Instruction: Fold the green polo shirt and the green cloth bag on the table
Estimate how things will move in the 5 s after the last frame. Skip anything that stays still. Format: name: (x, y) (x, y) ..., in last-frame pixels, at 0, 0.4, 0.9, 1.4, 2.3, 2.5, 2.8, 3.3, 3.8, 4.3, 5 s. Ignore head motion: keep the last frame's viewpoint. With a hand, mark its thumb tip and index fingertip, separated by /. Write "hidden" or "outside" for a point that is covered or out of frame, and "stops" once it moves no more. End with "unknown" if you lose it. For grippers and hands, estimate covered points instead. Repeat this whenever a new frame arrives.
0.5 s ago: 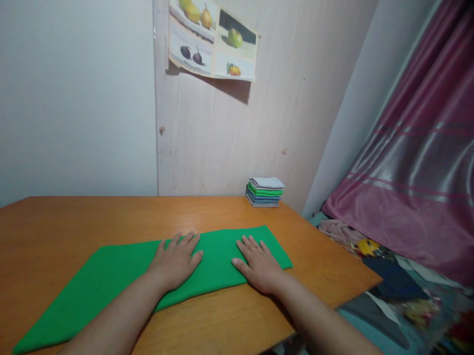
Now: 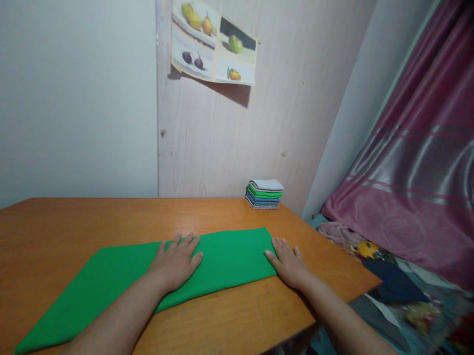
right hand: (267, 253)/(273, 240) (294, 251)/(293, 259) (294, 267)/(294, 270) (265, 253)/(267, 242) (201, 259)/(205, 243) (220, 250)/(224, 236) (242, 239)/(249, 230) (238, 235)/(244, 226) (204, 254)/(209, 239) (210, 255)/(215, 239) (213, 257)/(215, 240)

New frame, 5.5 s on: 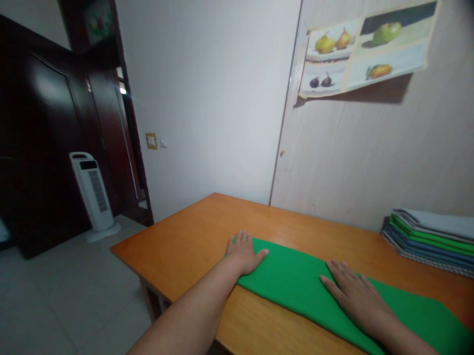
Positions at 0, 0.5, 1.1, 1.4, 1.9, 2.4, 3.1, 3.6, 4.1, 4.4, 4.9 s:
left hand: (268, 250)/(250, 236) (255, 248)/(241, 234) (292, 277)/(277, 252) (281, 280)/(267, 255) (258, 268)/(245, 248) (262, 247)/(249, 236) (303, 268)/(298, 250) (311, 290)/(306, 262) (310, 313)/(307, 266) (309, 322)/(308, 265) (307, 323)/(306, 265)
right hand: (324, 285)/(327, 265) (323, 282)/(326, 264) (324, 281)/(327, 264) (323, 280)/(327, 263) (321, 280)/(326, 263) (322, 280)/(326, 264) (321, 278)/(326, 262) (313, 298)/(312, 265) (317, 316)/(311, 272) (315, 319)/(311, 272) (316, 306)/(314, 269)

